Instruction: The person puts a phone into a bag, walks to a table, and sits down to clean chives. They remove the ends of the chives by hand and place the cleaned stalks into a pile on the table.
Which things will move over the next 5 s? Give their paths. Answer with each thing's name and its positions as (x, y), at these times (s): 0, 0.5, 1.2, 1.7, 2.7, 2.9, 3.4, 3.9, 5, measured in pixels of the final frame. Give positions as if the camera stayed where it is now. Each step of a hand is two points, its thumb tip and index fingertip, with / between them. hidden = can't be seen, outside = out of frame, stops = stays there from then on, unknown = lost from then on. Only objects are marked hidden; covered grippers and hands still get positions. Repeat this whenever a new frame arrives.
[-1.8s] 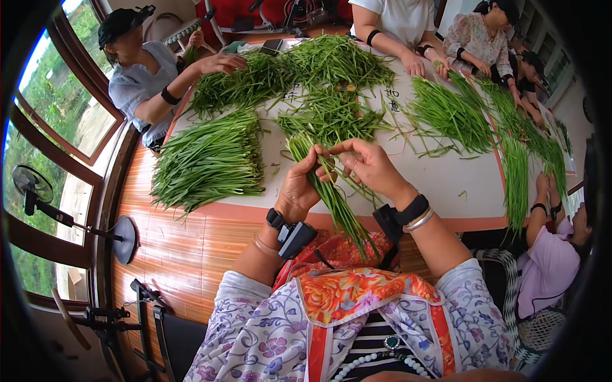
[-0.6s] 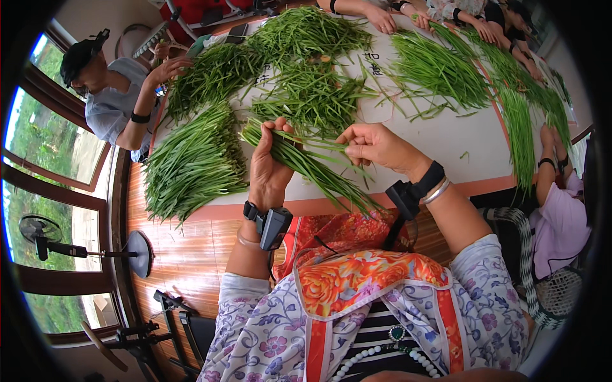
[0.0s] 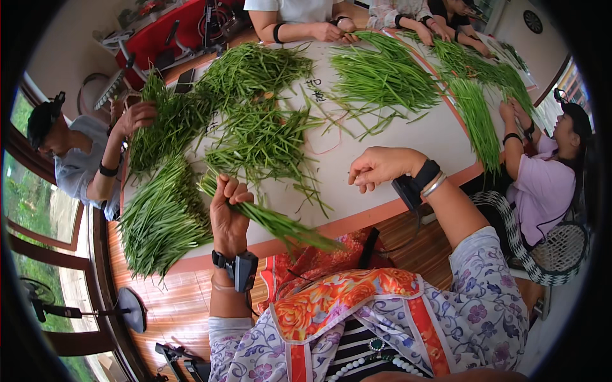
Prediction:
bunch of green chives: (260, 216) (276, 221) (276, 221) (277, 225) (284, 212) (274, 217) (280, 224) (280, 219) (299, 214)
single chive stalk: hidden hidden hidden (370, 76) (295, 186) hidden hidden hidden hidden
left hand: (216, 175)/(222, 176) (258, 179)/(265, 185) (260, 182)/(267, 187) (260, 182)/(268, 188) (268, 173)/(269, 174) (254, 179)/(260, 180) (260, 183)/(269, 188) (269, 183)/(276, 188) (282, 169)/(295, 164)
right hand: (357, 172)/(354, 175) (378, 98)/(370, 97) (365, 86)/(368, 86) (369, 50)/(369, 55) (279, 174)/(289, 175) (280, 149)/(289, 151) (379, 91)/(381, 91) (377, 93)/(375, 91) (324, 140)/(327, 150)

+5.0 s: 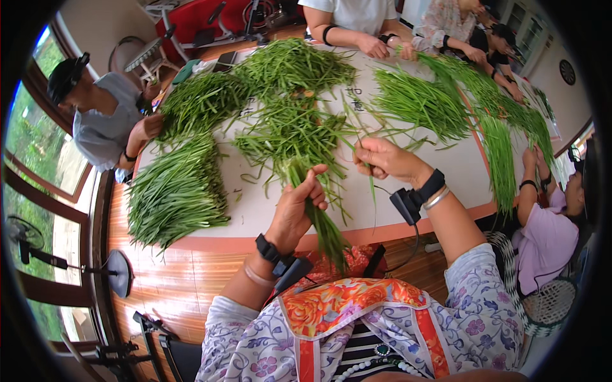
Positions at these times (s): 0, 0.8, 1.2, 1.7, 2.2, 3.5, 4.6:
bunch of green chives: (318, 216) (309, 216) (309, 217) (307, 211) (304, 212) (308, 217) (270, 220)
single chive stalk: hidden hidden hidden hidden hidden (334, 198) (286, 201)
left hand: (311, 169)/(324, 166) (298, 175)/(306, 179) (303, 176)/(308, 184) (304, 175)/(309, 186) (302, 177)/(307, 189) (302, 170)/(315, 165) (240, 175)/(250, 173)
right hand: (358, 149)/(358, 160) (349, 169)/(350, 172) (412, 106)/(410, 103) (409, 106)/(410, 104) (405, 115)/(402, 105) (317, 173)/(306, 150) (323, 225)/(310, 215)

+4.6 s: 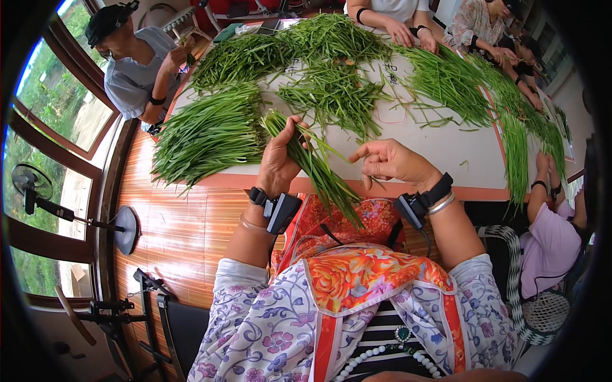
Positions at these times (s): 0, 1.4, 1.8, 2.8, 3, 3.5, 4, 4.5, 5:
bunch of green chives: (309, 162) (328, 181) (341, 185) (348, 190) (350, 185) (351, 192) (353, 179) (349, 177) (332, 185)
left hand: (286, 116)/(297, 116) (336, 133)/(344, 145) (360, 150)/(360, 156) (365, 161)/(368, 168) (367, 163)/(367, 171) (378, 171)/(375, 177) (370, 151)/(371, 163) (362, 164)/(366, 173) (355, 182)/(354, 186)
right hand: (363, 166)/(350, 158) (375, 129)/(361, 110) (351, 136)/(334, 103) (359, 149)/(367, 146) (360, 151)/(369, 147) (362, 144)/(375, 149) (397, 134)/(384, 134) (385, 143)/(374, 136) (371, 167)/(375, 164)

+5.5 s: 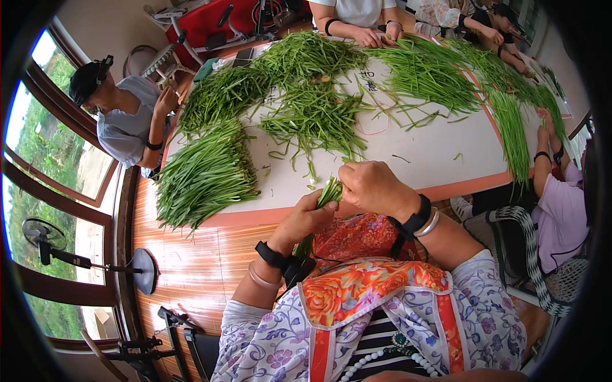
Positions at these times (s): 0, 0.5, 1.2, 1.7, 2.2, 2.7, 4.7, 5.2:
bunch of green chives: (318, 212) (280, 211) (277, 212) (278, 212) (279, 212) (280, 210) (287, 221) (290, 220)
loose heap of chive scraps: (314, 116) (315, 116) (303, 114) (300, 110) (303, 106) (304, 74) hidden hidden
left hand: (337, 203)/(336, 209) (285, 183)/(286, 189) (285, 189)/(287, 194) (285, 190)/(288, 195) (288, 190)/(290, 195) (288, 190)/(291, 194) (293, 205)/(301, 213) (301, 204)/(306, 213)
right hand: (347, 179)/(352, 176) (358, 125)/(357, 116) (328, 148)/(324, 144) (330, 122)/(322, 101) (321, 109)/(325, 88) (312, 57)/(322, 44) (306, 189)/(297, 177) (317, 177)/(320, 173)

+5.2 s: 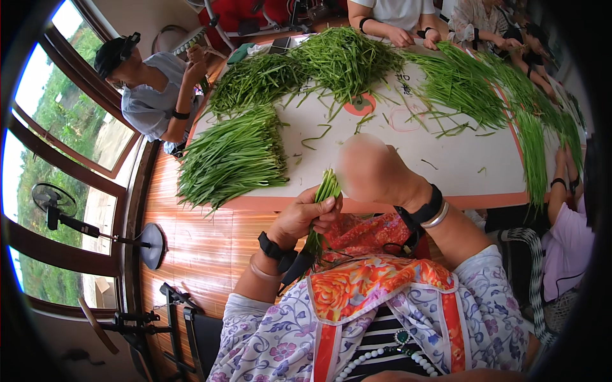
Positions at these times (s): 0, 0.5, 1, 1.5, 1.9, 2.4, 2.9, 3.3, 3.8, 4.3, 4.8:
bunch of green chives: (320, 210) (285, 211) (192, 193) (183, 147) (162, 141) (203, 129) (227, 127) hidden hidden hidden hidden
left hand: (334, 195)/(336, 205) (279, 174)/(291, 175) (203, 177)/(203, 173) (195, 134)/(188, 129) (187, 116)/(179, 113) (235, 110)/(230, 107) (252, 120)/(248, 113) (257, 124)/(250, 110) (264, 133)/(256, 110) (258, 133)/(246, 109) (282, 202)/(260, 153)
right hand: (352, 170)/(356, 167) (371, 140)/(376, 136) (385, 148)/(385, 144) (399, 157)/(400, 154) (401, 155)/(400, 152) (403, 157)/(404, 156) (402, 158)/(404, 157) (400, 158)/(402, 158) (401, 156)/(403, 155) (403, 157)/(398, 150) (390, 169)/(392, 151)

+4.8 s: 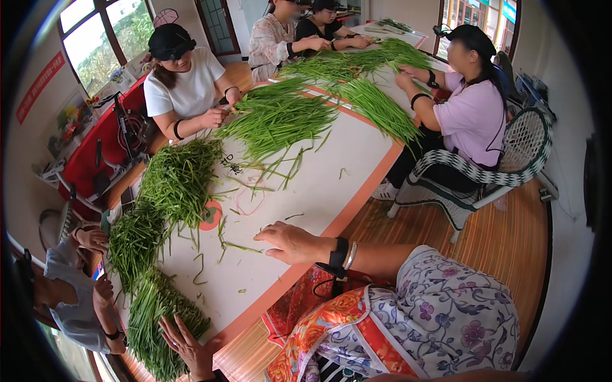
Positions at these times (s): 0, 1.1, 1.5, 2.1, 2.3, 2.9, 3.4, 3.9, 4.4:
left hand: (222, 337)/(174, 315) (212, 325)/(165, 314) (214, 324)/(166, 312) (213, 321)/(165, 311) (213, 322)/(165, 311) (213, 321)/(164, 310) (204, 322)/(162, 313) (155, 331)/(151, 336) (153, 333)/(150, 336)
right hand: (270, 249)/(259, 235) (158, 239)/(163, 238) (139, 253)/(146, 247) (145, 258)/(150, 254) (146, 264)/(151, 258) (153, 270)/(155, 267) (161, 261)/(161, 255) (201, 261)/(203, 267) (220, 271)/(222, 273)

